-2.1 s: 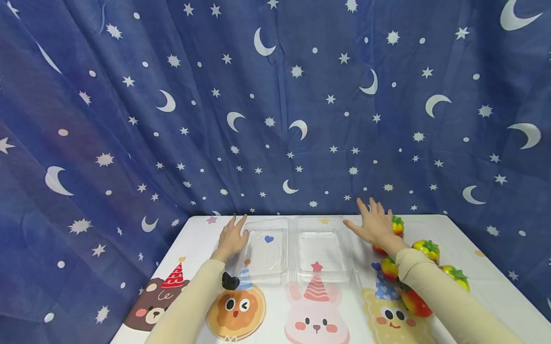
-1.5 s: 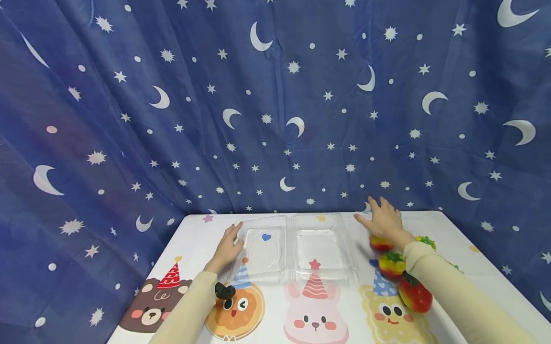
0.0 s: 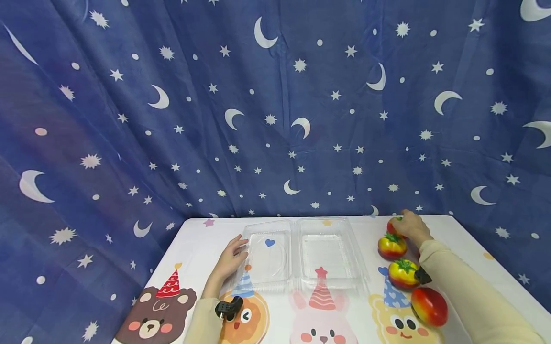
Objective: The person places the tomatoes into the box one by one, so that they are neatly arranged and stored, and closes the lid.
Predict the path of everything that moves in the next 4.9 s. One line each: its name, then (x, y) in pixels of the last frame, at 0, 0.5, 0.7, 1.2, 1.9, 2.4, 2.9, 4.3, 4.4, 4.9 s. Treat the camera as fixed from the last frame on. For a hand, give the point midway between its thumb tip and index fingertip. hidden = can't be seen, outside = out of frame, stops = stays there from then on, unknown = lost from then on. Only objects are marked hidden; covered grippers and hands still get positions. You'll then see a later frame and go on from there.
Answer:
red and yellow tomato: (397, 226) (396, 228) (395, 228) (388, 227) (394, 214) (374, 208) (345, 212) (311, 230) stops
right hand: (400, 219) (405, 222) (402, 224) (394, 226) (399, 210) (376, 203) (346, 208) (313, 227) stops

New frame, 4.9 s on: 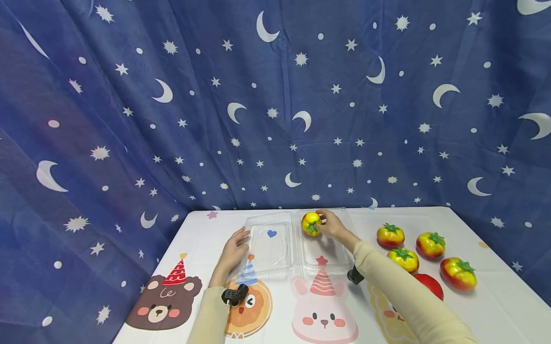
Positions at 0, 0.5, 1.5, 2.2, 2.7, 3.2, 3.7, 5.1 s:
red and yellow tomato: (391, 236) (391, 236) (391, 236) (391, 236) (389, 237) (391, 238) (390, 235) (342, 217)
right hand: (315, 219) (319, 219) (374, 199) (393, 213) (391, 222) (394, 228) (392, 224) (340, 208)

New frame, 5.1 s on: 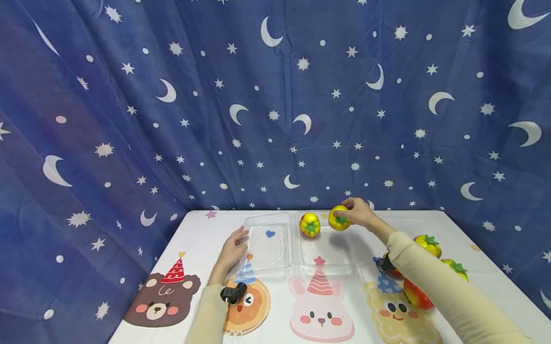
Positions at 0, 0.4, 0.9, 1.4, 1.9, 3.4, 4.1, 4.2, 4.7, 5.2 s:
red and yellow tomato: (340, 218) (328, 224) (318, 234) (313, 241) stops
right hand: (338, 210) (323, 217) (313, 229) (308, 236) (306, 237) (350, 225) (392, 249) (393, 250) (390, 254) (385, 251)

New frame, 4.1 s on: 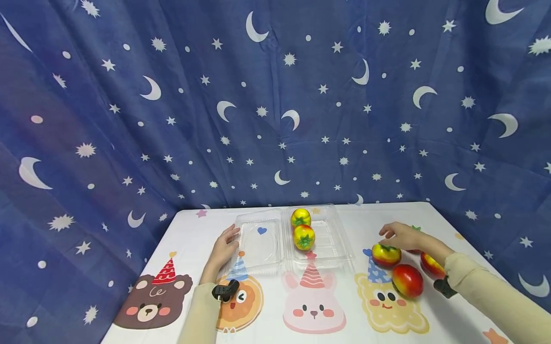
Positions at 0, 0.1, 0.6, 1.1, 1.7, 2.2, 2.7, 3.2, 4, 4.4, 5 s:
red and yellow tomato: (387, 254) (387, 254) (383, 254) (379, 250) (361, 228) (331, 230) (316, 241) (311, 245) (308, 248) stops
right hand: (380, 241) (381, 242) (379, 246) (374, 244) (355, 222) (327, 225) (312, 237) (307, 243) (303, 246) stops

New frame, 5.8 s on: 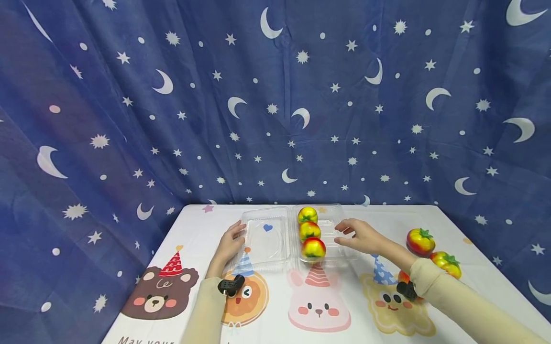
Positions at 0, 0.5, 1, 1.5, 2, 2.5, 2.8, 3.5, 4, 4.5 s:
red and yellow tomato: (407, 281) (407, 281) (407, 281) (422, 283) (421, 279) (420, 275) (418, 271) (411, 261) (393, 249) (381, 236)
right hand: (334, 236) (364, 244) (390, 258) (403, 270) (407, 264) (409, 262) (406, 264) (398, 256) (384, 241) (373, 230)

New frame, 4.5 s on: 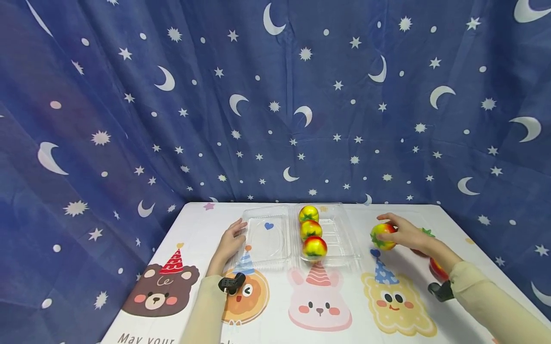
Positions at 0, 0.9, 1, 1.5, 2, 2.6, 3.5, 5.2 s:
red and yellow tomato: (384, 236) (359, 212) (355, 211) (338, 208) (331, 213) stops
right hand: (375, 230) (357, 205) (354, 205) (337, 203) (331, 207) (328, 210) (333, 206) unknown

